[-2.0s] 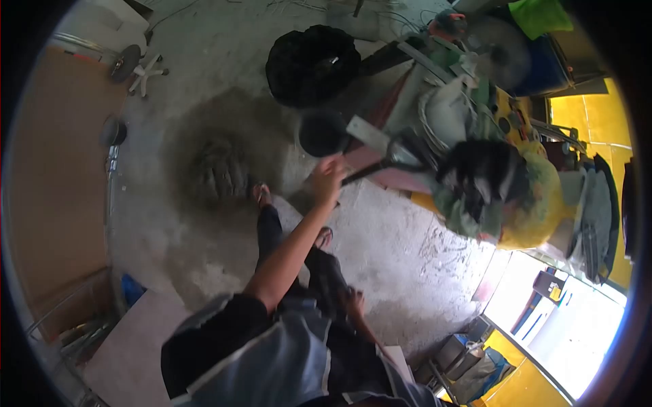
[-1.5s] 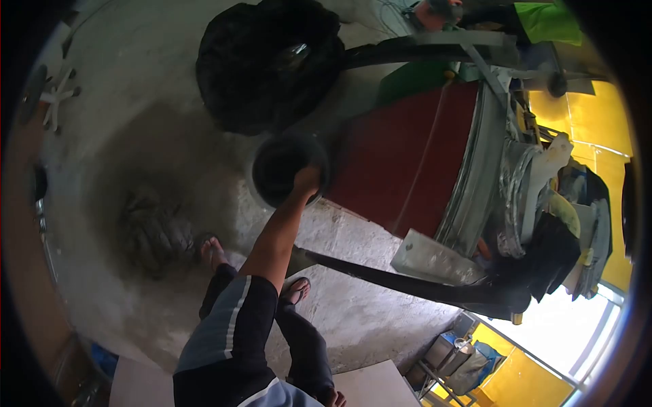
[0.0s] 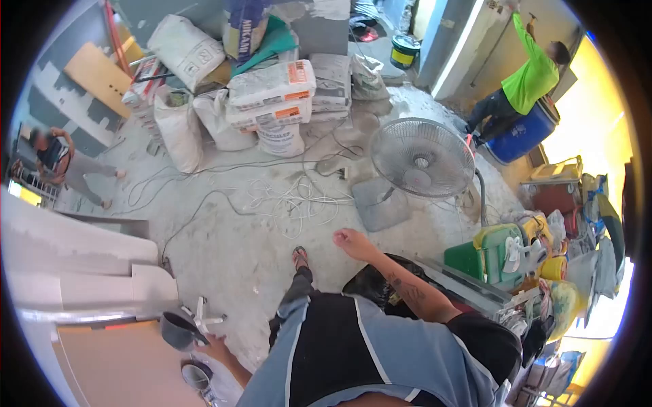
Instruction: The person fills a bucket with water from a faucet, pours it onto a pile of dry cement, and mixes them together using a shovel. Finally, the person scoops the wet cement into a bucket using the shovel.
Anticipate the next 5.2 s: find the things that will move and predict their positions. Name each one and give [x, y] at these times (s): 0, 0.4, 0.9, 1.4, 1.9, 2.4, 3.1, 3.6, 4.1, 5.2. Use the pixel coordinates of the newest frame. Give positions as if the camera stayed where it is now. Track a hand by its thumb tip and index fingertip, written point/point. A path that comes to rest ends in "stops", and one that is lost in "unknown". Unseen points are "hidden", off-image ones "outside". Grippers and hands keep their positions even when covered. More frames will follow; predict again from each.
black plastic water dipper: [179, 331] [254, 77] [344, 52] [381, 27] [394, 25] [389, 9] outside [439, 10] [457, 28] [501, 62]
left hand: [205, 328]/[196, 332] [255, 101]/[255, 103] [345, 65]/[342, 72] [379, 36]/[378, 38] [395, 31]/[395, 33] [392, 14]/[391, 15] outside [431, 8]/[430, 9] [457, 29]/[455, 28] [503, 47]/[501, 47]
right hand: [335, 239]/[338, 235] [347, 169]/[347, 170] [394, 71]/[390, 74] [426, 15]/[425, 17] outside outside outside outside [463, 11]/[465, 14] [498, 60]/[496, 59]

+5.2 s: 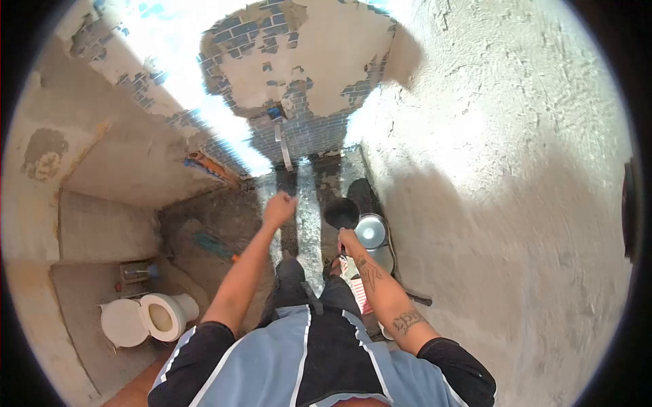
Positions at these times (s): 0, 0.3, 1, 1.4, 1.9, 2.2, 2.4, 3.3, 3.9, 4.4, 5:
black plastic water dipper: [341, 214] [306, 206] [294, 180] stops
left hand: [297, 197]/[287, 199] [280, 139]/[266, 136] [271, 129]/[272, 127] [272, 127]/[271, 127] [276, 125]/[273, 127] [275, 124]/[273, 126] [274, 124]/[272, 127] [273, 129]/[272, 126] [273, 124]/[274, 124] [273, 124]/[275, 124] [287, 130]/[289, 132]
right hand: [340, 227]/[337, 234] [308, 226]/[309, 229] [292, 195]/[295, 198] stops

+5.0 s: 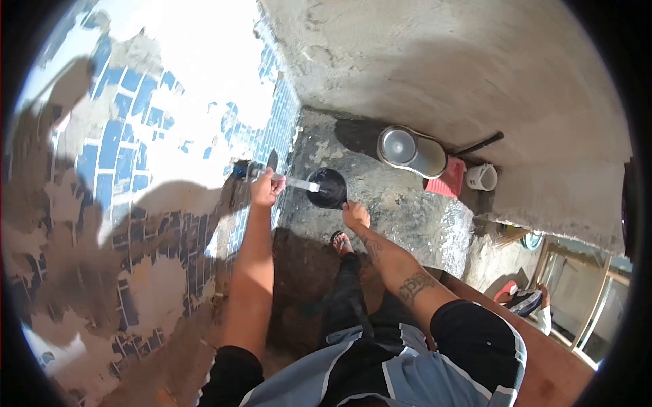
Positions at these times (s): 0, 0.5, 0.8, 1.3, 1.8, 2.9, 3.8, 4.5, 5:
black plastic water dipper: [327, 189] [417, 207] [500, 245] [532, 283] [528, 285] [546, 285] [550, 294] [580, 282] [599, 250]
left hand: [270, 169]/[273, 169] [295, 233]/[303, 246] [368, 238]/[361, 248] [443, 226]/[432, 231] [277, 163]/[287, 169] [408, 207]/[403, 207] [519, 220]/[517, 223] [543, 243]/[540, 246] [574, 235]/[570, 235]
right hand: [344, 202]/[348, 204] [426, 231]/[422, 232] [495, 265]/[490, 266] [524, 292]/[518, 293] [521, 294]/[516, 295] [537, 291]/[531, 293] [545, 295]/[542, 292] [578, 293]/[575, 296] [599, 262]/[595, 266]

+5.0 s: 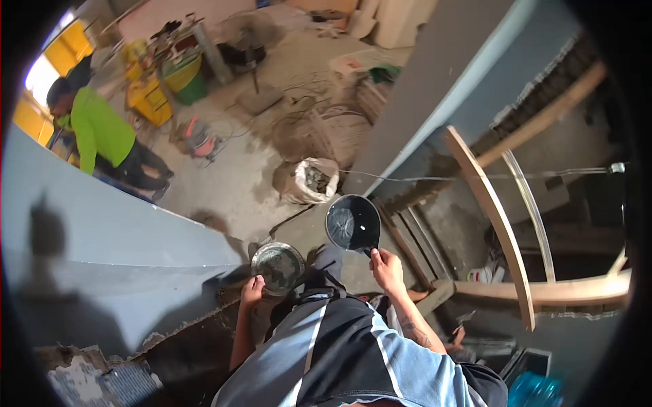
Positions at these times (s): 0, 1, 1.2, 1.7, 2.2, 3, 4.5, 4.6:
black plastic water dipper: [354, 224] [286, 42] [294, 22] outside outside outside outside outside
left hand: [260, 276]/[261, 276] [194, 218]/[197, 224] [212, 205]/[218, 210] [250, 80]/[251, 86] [279, 52]/[279, 57] [296, 28]/[300, 31] [286, 7]/[289, 10] [287, 6]/[290, 9]
right hand: [373, 247]/[373, 260] [299, 55]/[303, 63] [307, 32]/[310, 37] [310, 1]/[313, 4] outside outside outside outside

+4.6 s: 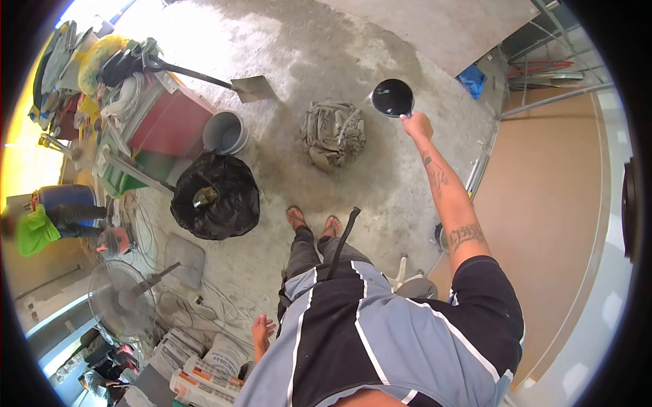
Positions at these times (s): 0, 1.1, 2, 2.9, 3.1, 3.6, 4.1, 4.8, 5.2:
black plastic water dipper: [392, 99] [262, 110] [224, 121] hidden hidden hidden hidden hidden hidden
metal shovel with black D-handle: [204, 77] [204, 77] [204, 77] outside outside outside [305, 15] [318, 36] [326, 37]
pile of gray cement mix: [333, 134] [333, 134] [333, 134] [333, 134] [333, 134] [333, 134] [333, 134] [343, 106] [343, 101]
left hand: [263, 312]/[265, 313] [266, 218]/[248, 204] [161, 39]/[147, 34] outside outside outside unknown
right hand: [403, 113]/[413, 113] [275, 122]/[275, 128] [240, 128]/[242, 127] [304, 19]/[292, 32] [320, 6]/[311, 2] [323, 10]/[318, 6] unknown

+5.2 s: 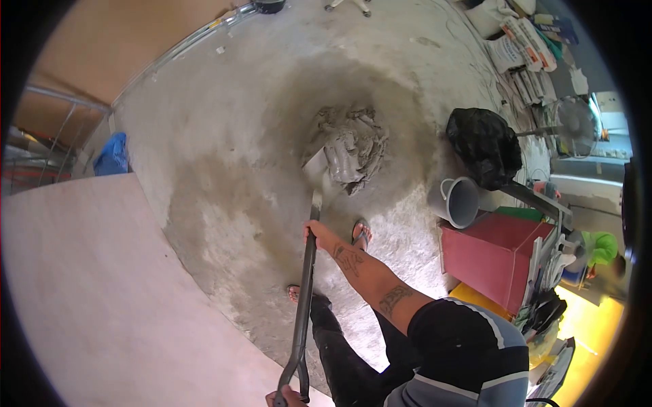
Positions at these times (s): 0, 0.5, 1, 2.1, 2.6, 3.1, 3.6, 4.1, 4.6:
metal shovel with black D-handle: [309, 267] [348, 229] [301, 266] hidden [222, 157] [222, 142] [283, 99] [251, 128] [226, 108]
pile of gray cement mix: [349, 147] [358, 141] [355, 149] [348, 117] [334, 107] [337, 92] [360, 110] [361, 96] [354, 86]
left hand: [286, 384]/[289, 393] [388, 352]/[373, 377] [257, 389]/[253, 394] unknown
right hand: [304, 221]/[306, 225] [345, 166]/[347, 174] [322, 201]/[325, 206] unknown

